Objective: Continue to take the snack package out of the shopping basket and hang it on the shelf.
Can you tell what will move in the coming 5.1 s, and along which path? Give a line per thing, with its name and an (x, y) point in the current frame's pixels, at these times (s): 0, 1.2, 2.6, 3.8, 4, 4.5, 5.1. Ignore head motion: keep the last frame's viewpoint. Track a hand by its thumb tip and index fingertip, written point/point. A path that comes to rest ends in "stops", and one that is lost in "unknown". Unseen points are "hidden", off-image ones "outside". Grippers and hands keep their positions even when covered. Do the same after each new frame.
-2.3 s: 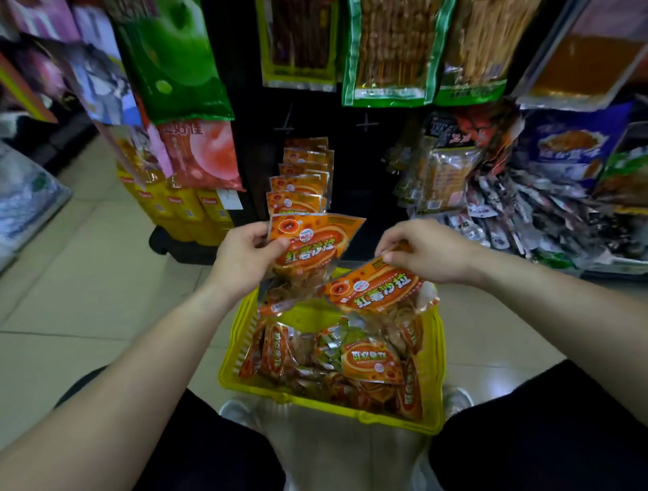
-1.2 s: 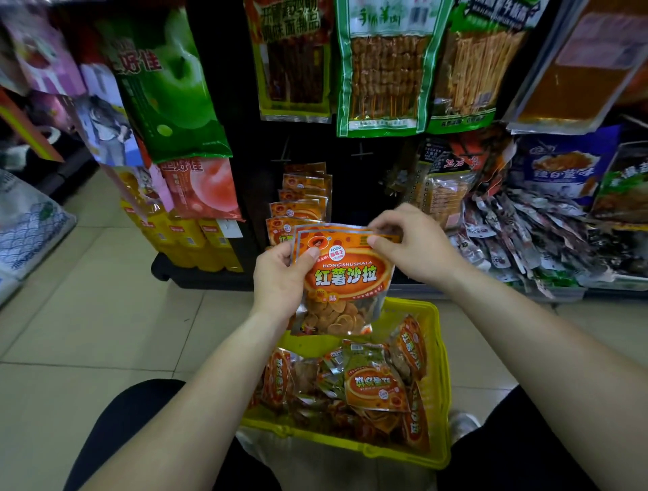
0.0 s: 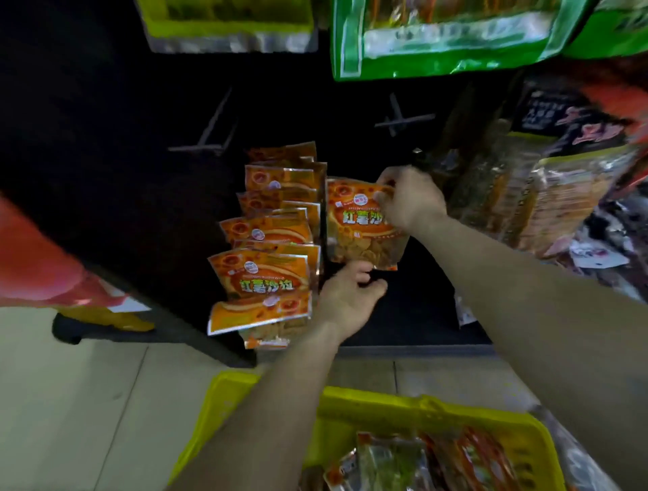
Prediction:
orange snack packet: (364, 224) (363, 185) (361, 189) stops
left hand: (383, 276)/(372, 263) (376, 244)/(362, 213) outside outside/(382, 488) outside outside outside
right hand: (375, 191)/(377, 185) (369, 203)/(369, 179) outside outside outside outside/(451, 449) outside

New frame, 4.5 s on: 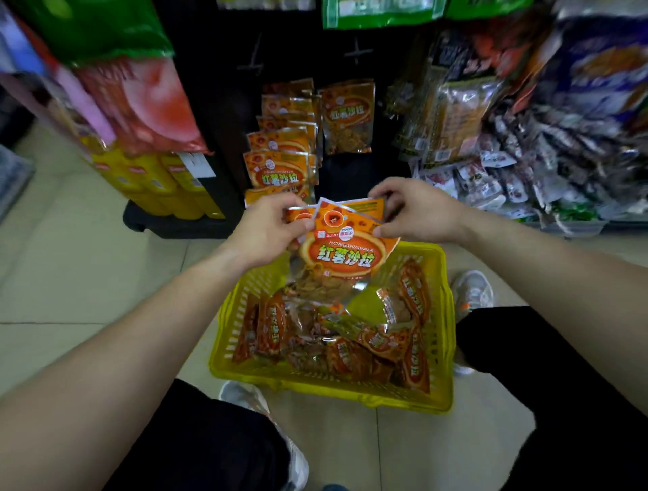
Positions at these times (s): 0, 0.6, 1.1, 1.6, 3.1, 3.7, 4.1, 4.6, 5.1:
orange snack packet: (304, 221) (264, 179) (280, 193) (299, 209) hidden hidden hidden hidden hidden
orange snack packet: (341, 255) (328, 207) (379, 178) (354, 212) (363, 167) (351, 138) stops
left hand: (312, 220)/(309, 223) (266, 178)/(268, 174) (256, 167)/(254, 161) (291, 166)/(301, 158) (310, 191)/(305, 179) (361, 167)/(351, 143) (353, 172)/(351, 142) (354, 171)/(348, 150) (338, 237)/(333, 214)
right hand: (374, 236)/(372, 206) (367, 181)/(363, 168) (403, 133)/(400, 122) (360, 162)/(367, 157) (367, 126)/(366, 124) (354, 107)/(355, 100) (363, 162)/(356, 160) (370, 174)/(363, 153) (385, 220)/(379, 205)

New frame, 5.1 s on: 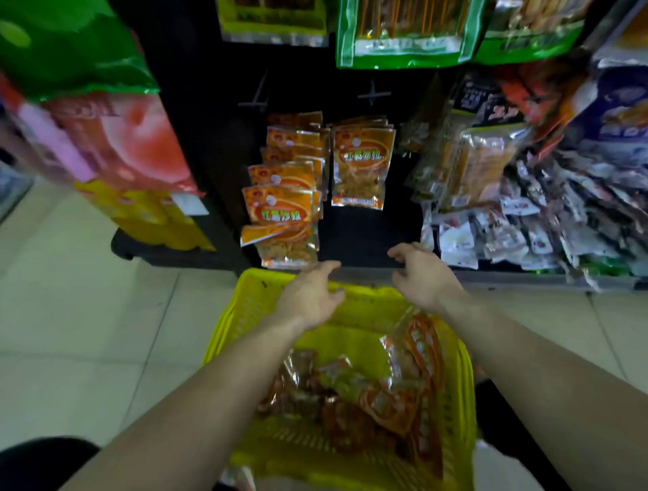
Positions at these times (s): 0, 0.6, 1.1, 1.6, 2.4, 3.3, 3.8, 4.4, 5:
orange snack packet: hidden (364, 404) (362, 361) (387, 359) (400, 304) (427, 284) hidden hidden hidden
orange snack packet: hidden (328, 420) (320, 419) (346, 413) (320, 325) (354, 307) (362, 309) (347, 301) (357, 217)
left hand: (341, 290)/(337, 261) (315, 402)/(315, 368) (319, 409)/(302, 393) (352, 402)/(351, 389) (312, 271)/(310, 276) (331, 236)/(314, 233) (332, 249)/(330, 247) (328, 244)/(328, 248) (309, 207)/(306, 199)
right hand: (396, 274)/(390, 255) (377, 431)/(381, 408) (383, 352)/(375, 345) (392, 350)/(392, 340) (398, 251)/(393, 262) (388, 246)/(391, 244) (387, 236)/(381, 245) (377, 243)/(374, 244) (367, 162)/(366, 163)

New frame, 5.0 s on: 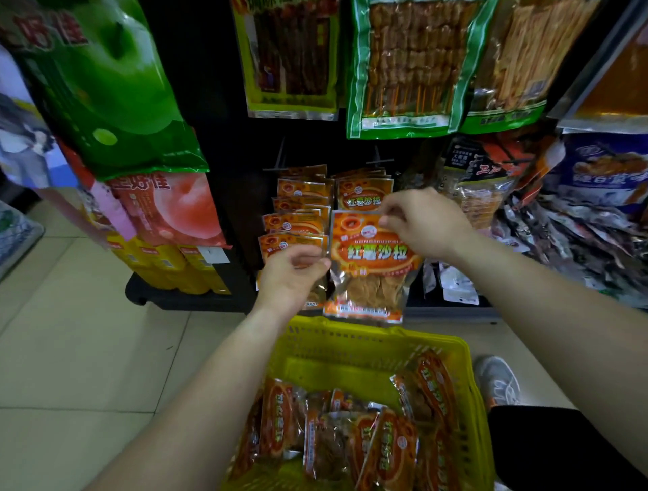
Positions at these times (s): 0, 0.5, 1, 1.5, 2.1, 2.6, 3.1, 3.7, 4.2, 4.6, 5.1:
orange snack packet: (372, 266) (365, 235) stops
orange snack packet: (339, 445) (339, 445) (339, 445) (339, 445) (339, 445) (346, 445) (347, 425) (350, 382) (353, 381) (354, 392) (349, 400)
left hand: (328, 258)/(324, 251) (377, 263)/(366, 246) (371, 262)/(366, 239) (368, 264)/(367, 238) (343, 331)/(337, 308) (338, 433)/(329, 407) (361, 413)/(355, 404) (355, 385)/(361, 379) (350, 390)/(362, 366) (353, 386)/(364, 370) (336, 368)/(335, 371)
right hand: (378, 219)/(376, 218) (368, 208)/(367, 205) (376, 233)/(374, 231) (370, 248)/(376, 226) (399, 297)/(392, 281) (388, 433)/(366, 408) (369, 402)/(365, 395) (356, 414)/(355, 375) (368, 386)/(364, 372) (373, 378)/(367, 376) (381, 360)/(380, 349)

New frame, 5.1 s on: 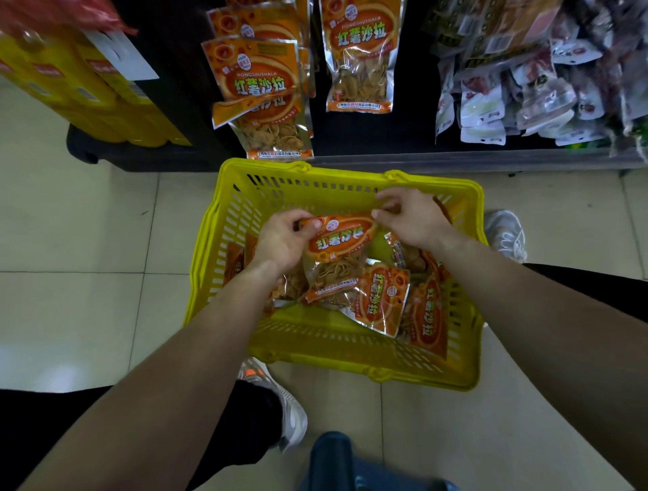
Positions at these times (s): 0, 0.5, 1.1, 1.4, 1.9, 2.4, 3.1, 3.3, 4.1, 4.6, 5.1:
orange snack packet: (336, 255) (311, 248) (295, 217) (318, 221) (327, 182) (274, 178) hidden hidden hidden hidden hidden
orange snack packet: (370, 296) (360, 292) (397, 252) hidden hidden (418, 140) (397, 135) (390, 140) (376, 160) (367, 133) (374, 60)
left hand: (319, 221)/(318, 223) (287, 216)/(287, 221) (283, 158)/(285, 164) (333, 111)/(350, 133) (352, 93)/(352, 82) (310, 66)/(308, 51) (297, 49)/(312, 55) (295, 48)/(310, 58) (306, 72)/(319, 81) (312, 73)/(314, 67) (329, 112)/(330, 101)
right hand: (373, 210)/(374, 199) (388, 286)/(388, 269) (368, 211)/(365, 205) (382, 160)/(400, 144) (365, 97)/(410, 73) (398, 67)/(403, 16) (400, 59)/(401, 54) (414, 50)/(397, 45) (378, 78)/(373, 81) (374, 65)/(384, 65) (380, 25)/(380, 21)

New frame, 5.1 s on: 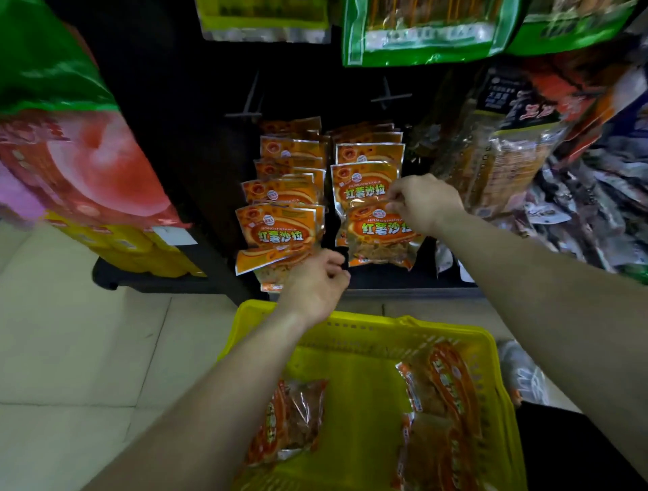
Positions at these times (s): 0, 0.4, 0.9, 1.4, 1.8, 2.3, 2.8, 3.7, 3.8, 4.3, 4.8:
orange snack packet: (383, 234) (371, 213) (369, 211) (368, 207) (369, 228) stops
orange snack packet: (292, 418) (292, 418) (292, 418) (292, 418) (292, 418) (292, 418) (280, 418) (276, 422) (278, 426) (280, 422) (293, 426)
left hand: (345, 272)/(344, 260) (384, 257)/(378, 226) (367, 257)/(363, 224) (368, 255)/(366, 220) (366, 265)/(362, 240) (286, 388)/(284, 376) (237, 409)/(242, 397) (228, 429)/(225, 414) (227, 430)/(225, 414) (224, 432)/(225, 418) (227, 424)/(227, 419)
right hand: (385, 204)/(385, 199) (368, 180)/(369, 178) (394, 237)/(390, 215) (400, 242)/(390, 201) (400, 255)/(403, 229) (362, 354)/(359, 346) (263, 411)/(260, 363) (275, 403)/(250, 379) (276, 399)/(256, 383) (266, 413)/(263, 365) (272, 424)/(277, 390)

